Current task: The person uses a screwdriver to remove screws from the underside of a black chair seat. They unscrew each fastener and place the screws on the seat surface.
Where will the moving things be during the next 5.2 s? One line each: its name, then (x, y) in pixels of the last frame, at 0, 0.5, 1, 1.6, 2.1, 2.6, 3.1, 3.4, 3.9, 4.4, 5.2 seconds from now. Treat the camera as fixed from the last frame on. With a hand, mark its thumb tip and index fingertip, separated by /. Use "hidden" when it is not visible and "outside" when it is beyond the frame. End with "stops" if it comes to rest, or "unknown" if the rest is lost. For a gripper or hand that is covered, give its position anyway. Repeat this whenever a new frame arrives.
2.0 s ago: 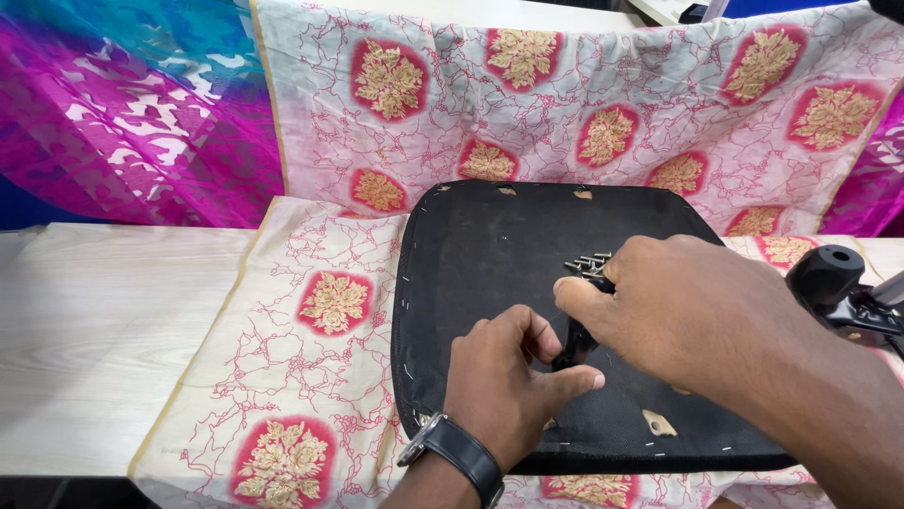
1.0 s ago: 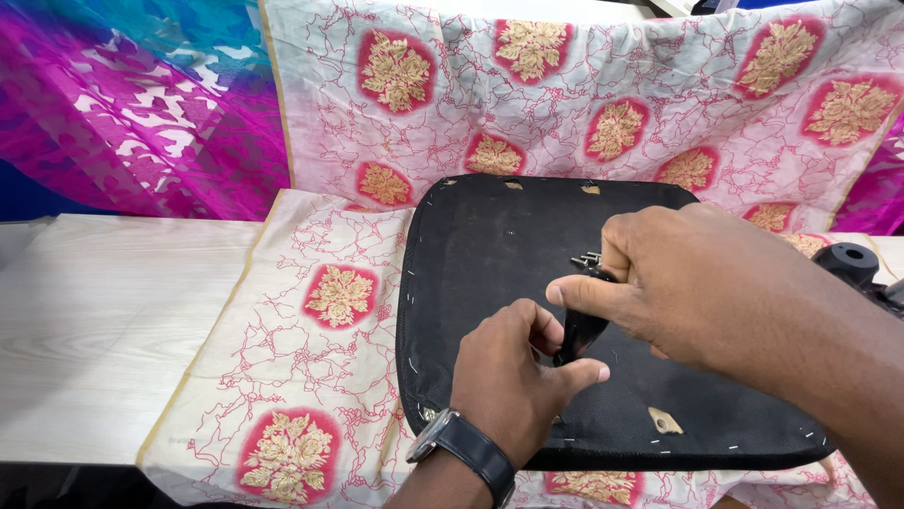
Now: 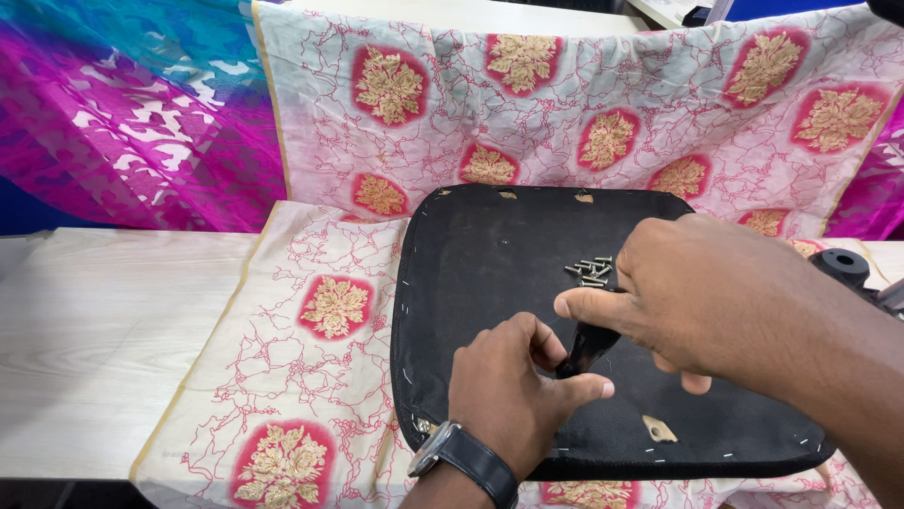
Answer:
black-handled screwdriver: (585, 348) (582, 331) (576, 343) (571, 335) (575, 318) (577, 336) (566, 321) (574, 341) (577, 359) (567, 350) (570, 354)
left hand: (607, 396)/(550, 373) (579, 385)/(569, 346) (615, 396)/(550, 358) (579, 387)/(562, 369) (583, 375)/(560, 347) (612, 376)/(552, 343) (581, 368)/(550, 315) (585, 407)/(552, 358) (550, 425)/(545, 418) (550, 423)/(544, 409) (550, 422)/(546, 420)
right hand: (574, 306)/(671, 354) (616, 320)/(600, 297) (591, 318)/(602, 321) (601, 315)/(602, 305) (586, 317)/(596, 282) (592, 307)/(650, 310) (568, 328)/(554, 307) (572, 314)/(586, 285) (576, 306)/(651, 362) (574, 328)/(586, 313) (602, 345)/(591, 322)

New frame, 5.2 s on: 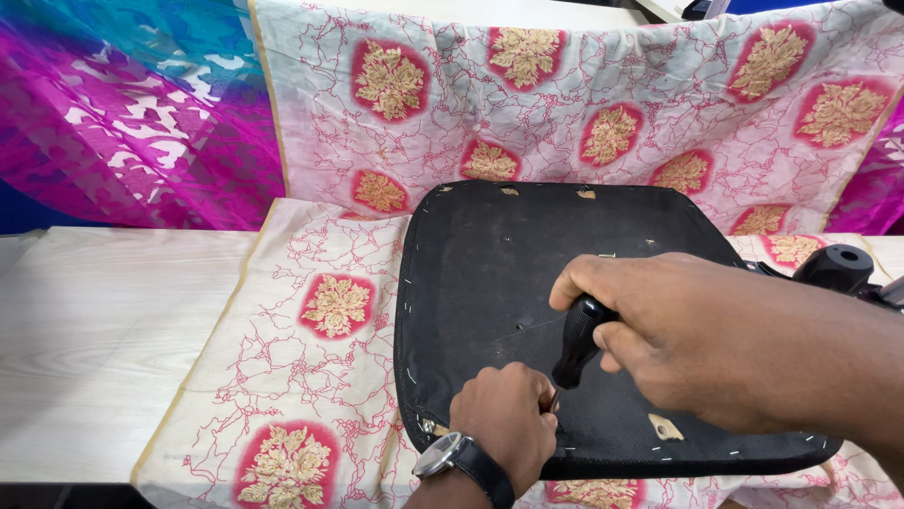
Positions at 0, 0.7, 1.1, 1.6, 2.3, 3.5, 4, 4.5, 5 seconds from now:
black-handled screwdriver: (575, 353) (578, 367) (571, 354) (589, 361) (583, 358) (587, 354) (585, 353) (578, 357) (596, 375)
left hand: (553, 421)/(549, 419) (566, 415)/(558, 402) (558, 407)/(554, 400) (564, 409)/(554, 401) (576, 406)/(547, 401) (576, 393)/(551, 388) (566, 401)/(561, 397) (569, 409)/(546, 407) (559, 418)/(552, 416)
right hand: (608, 343)/(595, 321) (569, 312)/(585, 312) (592, 326)/(609, 323) (589, 309)/(631, 320) (566, 313)/(651, 337) (586, 298)/(689, 383) (618, 332)/(615, 311) (582, 310)/(667, 349) (616, 371)/(609, 358)

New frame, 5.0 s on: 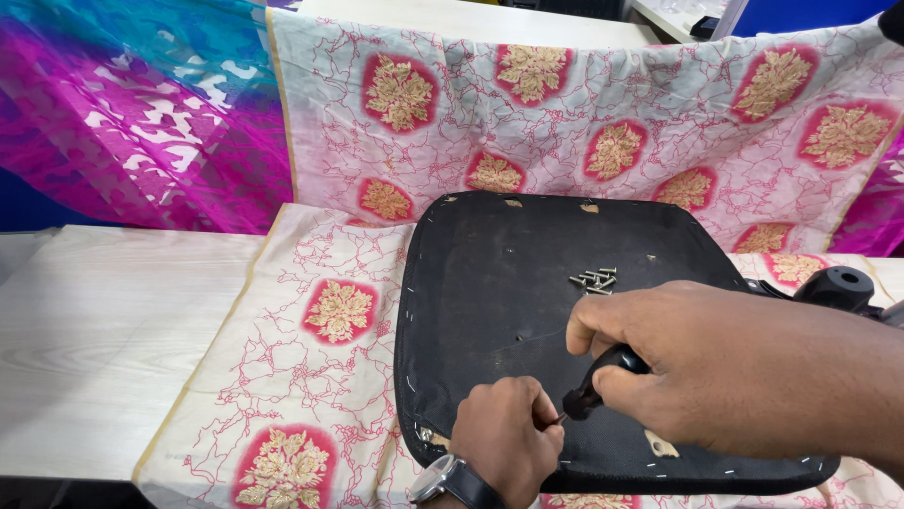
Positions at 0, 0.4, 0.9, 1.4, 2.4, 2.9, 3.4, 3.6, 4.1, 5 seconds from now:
black-handled screwdriver: (589, 392) (573, 377) (570, 386) (568, 360) (562, 383) (555, 362) (561, 364) (566, 349) (568, 361) (563, 349)
left hand: (554, 433)/(547, 431) (549, 437)/(543, 436) (534, 440)/(536, 439) (533, 437)/(528, 428) (588, 417)/(553, 396) (564, 421)/(554, 387) (572, 414)/(543, 386) (569, 410)/(543, 379) (569, 413)/(524, 387) (567, 402)/(522, 383)
right hand: (608, 388)/(602, 375) (594, 385)/(600, 364) (564, 361)/(617, 356) (576, 351)/(565, 317) (535, 367)/(639, 353) (582, 355)/(564, 354) (559, 338)/(587, 335) (573, 343)/(562, 327) (559, 330)/(617, 325) (578, 365)/(550, 355)

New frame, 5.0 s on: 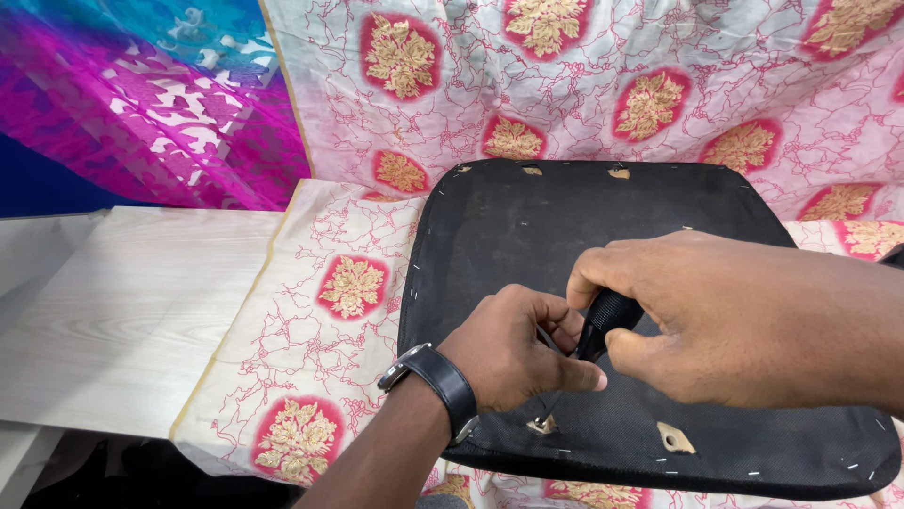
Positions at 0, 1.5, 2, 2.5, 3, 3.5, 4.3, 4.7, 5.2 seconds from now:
black-handled screwdriver: (596, 331) (575, 337) (571, 335) (578, 339) (572, 347) (573, 344) (568, 349) (565, 330) (560, 352)
left hand: (602, 388)/(550, 364) (575, 393)/(570, 370) (575, 390)/(554, 370) (591, 386)/(548, 367) (584, 403)/(528, 376) (560, 426)/(540, 383) (567, 419)/(545, 401) (552, 406)/(544, 406) (534, 414)/(528, 391)
right hand: (612, 351)/(582, 335) (594, 311)/(592, 297) (593, 325)/(578, 301) (585, 307)/(640, 299) (553, 312)/(646, 302) (581, 321)/(580, 295) (555, 322)/(638, 295) (599, 329)/(579, 307) (569, 326)/(619, 304)

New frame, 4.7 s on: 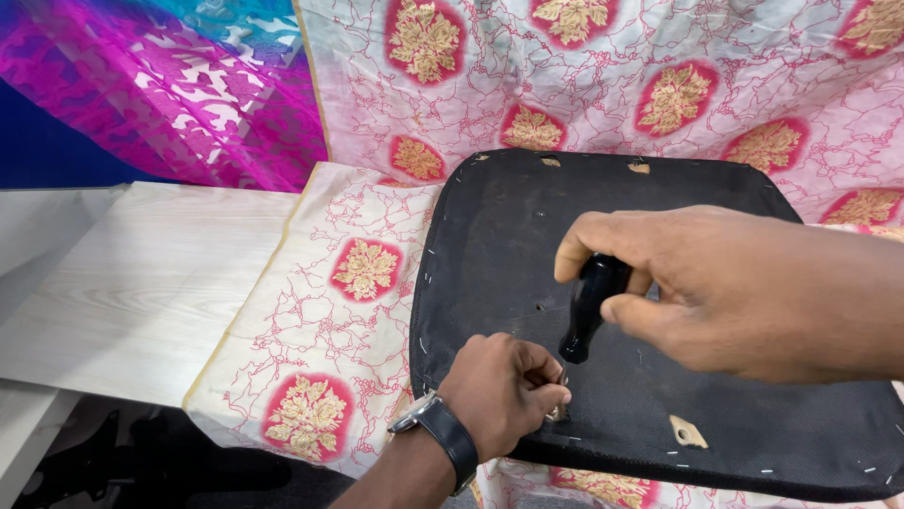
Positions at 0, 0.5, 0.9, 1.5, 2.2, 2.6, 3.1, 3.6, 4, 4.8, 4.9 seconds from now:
black-handled screwdriver: (583, 320) (577, 341) (586, 342) (587, 337) (590, 337) (607, 333) (596, 332) (601, 336) (588, 324) (611, 304) (611, 303)
left hand: (565, 396)/(556, 397) (547, 403)/(541, 381) (574, 392)/(561, 386) (585, 394)/(559, 385) (585, 397)/(564, 369) (579, 387)/(573, 379) (554, 388)/(561, 374) (579, 395)/(563, 390) (567, 387)/(565, 382) (555, 406)/(551, 408) (556, 406)/(550, 405)
right hand: (618, 319)/(598, 297) (588, 316)/(639, 296) (604, 306)/(590, 283) (569, 286)/(663, 289) (598, 307)/(651, 305) (570, 290)/(580, 252) (613, 299)/(652, 302) (585, 281)/(699, 330) (596, 303)/(591, 247) (614, 287)/(619, 244) (612, 286)/(620, 242)

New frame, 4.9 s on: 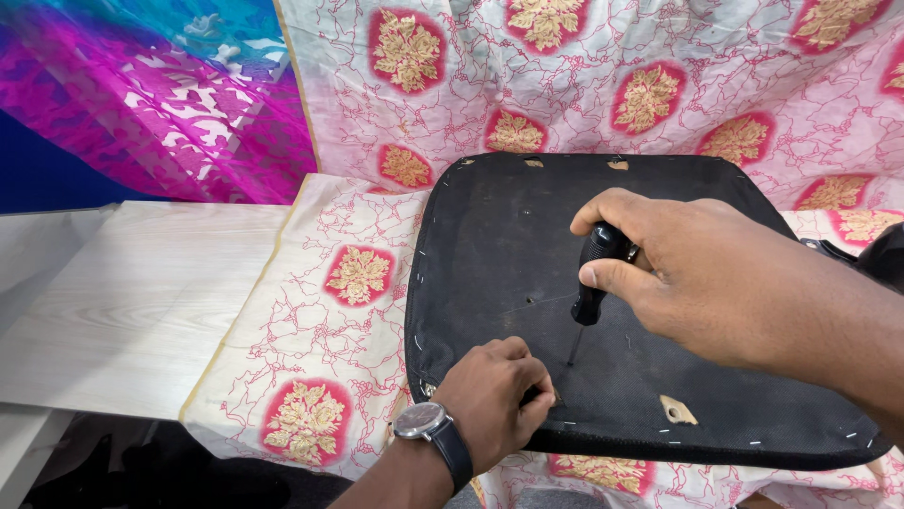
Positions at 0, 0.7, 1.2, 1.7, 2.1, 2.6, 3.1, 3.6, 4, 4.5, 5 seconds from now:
black-handled screwdriver: (590, 294) (595, 293) (597, 290) (604, 292) (604, 294) (597, 315) (583, 316) (576, 316) (565, 326) (557, 327) (566, 314)
left hand: (546, 400)/(540, 400) (543, 405)/(538, 403) (541, 403)/(540, 406) (540, 403)/(546, 396) (546, 406)/(537, 399) (546, 404)/(537, 370) (549, 407)/(544, 404) (547, 411)/(530, 404) (542, 404)/(535, 410) (553, 406)/(541, 398) (571, 365)/(556, 358)
right hand: (590, 276)/(597, 236) (594, 272)/(601, 234) (597, 268)/(609, 234) (608, 273)/(620, 250) (606, 275)/(620, 255) (590, 282)/(603, 253) (562, 282)/(567, 250) (577, 295)/(583, 261) (541, 304)/(540, 249) (536, 296)/(543, 258) (571, 296)/(544, 258)

